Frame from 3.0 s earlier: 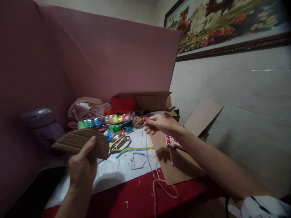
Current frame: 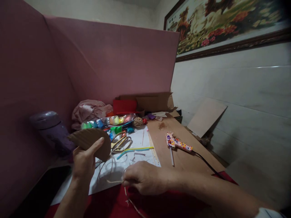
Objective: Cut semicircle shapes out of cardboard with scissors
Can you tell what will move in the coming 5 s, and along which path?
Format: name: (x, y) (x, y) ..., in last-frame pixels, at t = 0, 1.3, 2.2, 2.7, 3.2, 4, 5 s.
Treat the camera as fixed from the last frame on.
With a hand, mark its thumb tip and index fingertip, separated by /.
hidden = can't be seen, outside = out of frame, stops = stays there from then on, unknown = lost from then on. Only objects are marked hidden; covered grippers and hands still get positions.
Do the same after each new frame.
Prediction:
cardboard semicircle: (91, 142) (79, 144) (125, 145) (133, 141) (132, 145) (134, 146) (142, 142)
length of twine: (119, 181) (105, 177) (92, 162) stops
left hand: (104, 140)/(99, 137) (91, 138)/(88, 137) (124, 140)/(127, 135) (127, 131)/(129, 130) (126, 138)/(128, 131) (130, 141)/(135, 139) (132, 146)/(133, 143)
right hand: (125, 186)/(124, 189) (106, 167)/(107, 168) (131, 141)/(133, 146) (139, 141)/(139, 145) (138, 144)/(137, 148) (138, 144)/(140, 145) (147, 135)/(147, 136)

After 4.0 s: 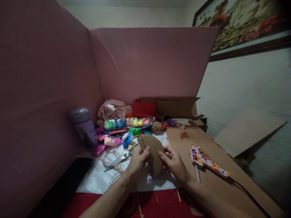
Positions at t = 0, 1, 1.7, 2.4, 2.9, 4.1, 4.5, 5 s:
cardboard semicircle: (154, 153) (162, 149) (155, 166) (155, 175) stops
cardboard semicircle: hidden (151, 163) (146, 180) stops
gold-handled scissors: (124, 157) (124, 157) (134, 147) (147, 146) (160, 147) (164, 147) (170, 152) (170, 152)
left hand: (151, 147)/(155, 145) (151, 152)/(152, 148) (135, 148)/(134, 142) (143, 149)/(147, 140) (136, 138)/(135, 131) (137, 145)/(137, 147) (133, 142)/(133, 145) (117, 111)/(111, 105)
right hand: (158, 151)/(159, 153) (169, 144)/(167, 144) (158, 156)/(156, 154) (165, 155)/(157, 147) (174, 150)/(169, 143) (167, 154)/(167, 154) (134, 171)/(138, 164) (130, 188)/(132, 173)

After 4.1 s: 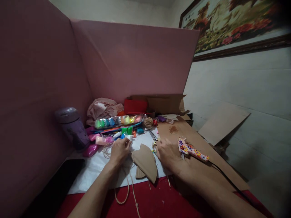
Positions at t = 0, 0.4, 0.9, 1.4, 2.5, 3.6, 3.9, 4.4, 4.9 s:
gold-handled scissors: (156, 142) (161, 146) stops
pink dotted cloth: (104, 109) (104, 109) (106, 108) (109, 102) (113, 113) (138, 108) (142, 105) (137, 128) (132, 134)
left hand: (130, 142)/(130, 145) (126, 140)/(126, 143) (108, 110)/(101, 104) (104, 89)/(105, 88) (129, 123)/(129, 126) (116, 100)/(118, 101) (117, 86)/(116, 91) (137, 112)/(134, 119) (112, 111)/(114, 114)
right hand: (159, 147)/(158, 148) (128, 166)/(132, 160) (125, 182)/(126, 168) (126, 178)/(129, 168) (136, 129)/(134, 128) (170, 94)/(169, 97) (175, 95)/(173, 98) (139, 143)/(137, 146) (127, 141)/(133, 147)

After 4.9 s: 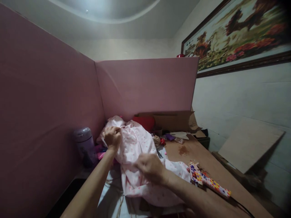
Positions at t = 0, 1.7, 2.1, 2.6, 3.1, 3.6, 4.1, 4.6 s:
pink dotted cloth: (139, 154) (137, 125) (135, 130) (133, 121) (137, 132) (147, 139) (144, 169) (143, 164)
left hand: (121, 130)/(123, 132) (116, 122)/(116, 121) (124, 130)/(126, 129) (123, 92)/(122, 94) (130, 107)/(129, 106) (120, 130)/(126, 127) (122, 166)/(126, 157) (142, 204)/(146, 207)
right hand: (133, 162)/(139, 169) (146, 111)/(147, 109) (141, 129)/(139, 127) unknown

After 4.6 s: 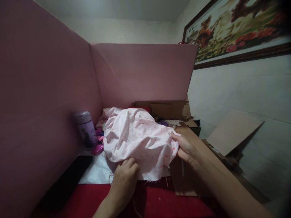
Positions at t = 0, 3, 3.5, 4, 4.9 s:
pink dotted cloth: (139, 142) (141, 153) (139, 155) (138, 154) (140, 153)
left hand: (137, 170)/(140, 172) (110, 151)/(109, 155) (106, 163)/(106, 166) unknown
right hand: (168, 134)/(166, 131) (173, 172)/(182, 186) (171, 174)/(177, 185) (173, 170)/(173, 176) (173, 170)/(174, 175)

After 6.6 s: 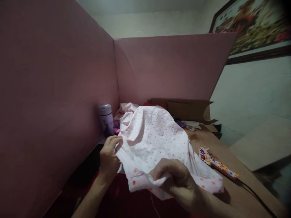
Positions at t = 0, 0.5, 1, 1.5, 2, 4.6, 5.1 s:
pink dotted cloth: (155, 148) (152, 146) (152, 147) (151, 153) (150, 151) (147, 152) (149, 155)
left hand: (121, 145)/(123, 140) (112, 163)/(122, 161) (127, 159)/(125, 151) (126, 175)/(121, 183) (119, 158)/(119, 163) (112, 175)/(110, 167) (100, 166)/(100, 158)
right hand: (159, 181)/(155, 182) (166, 157)/(167, 163) (150, 172)/(145, 150) (175, 169)/(178, 171) (184, 179)/(190, 179) (191, 154)/(191, 156) (174, 183)/(168, 184)

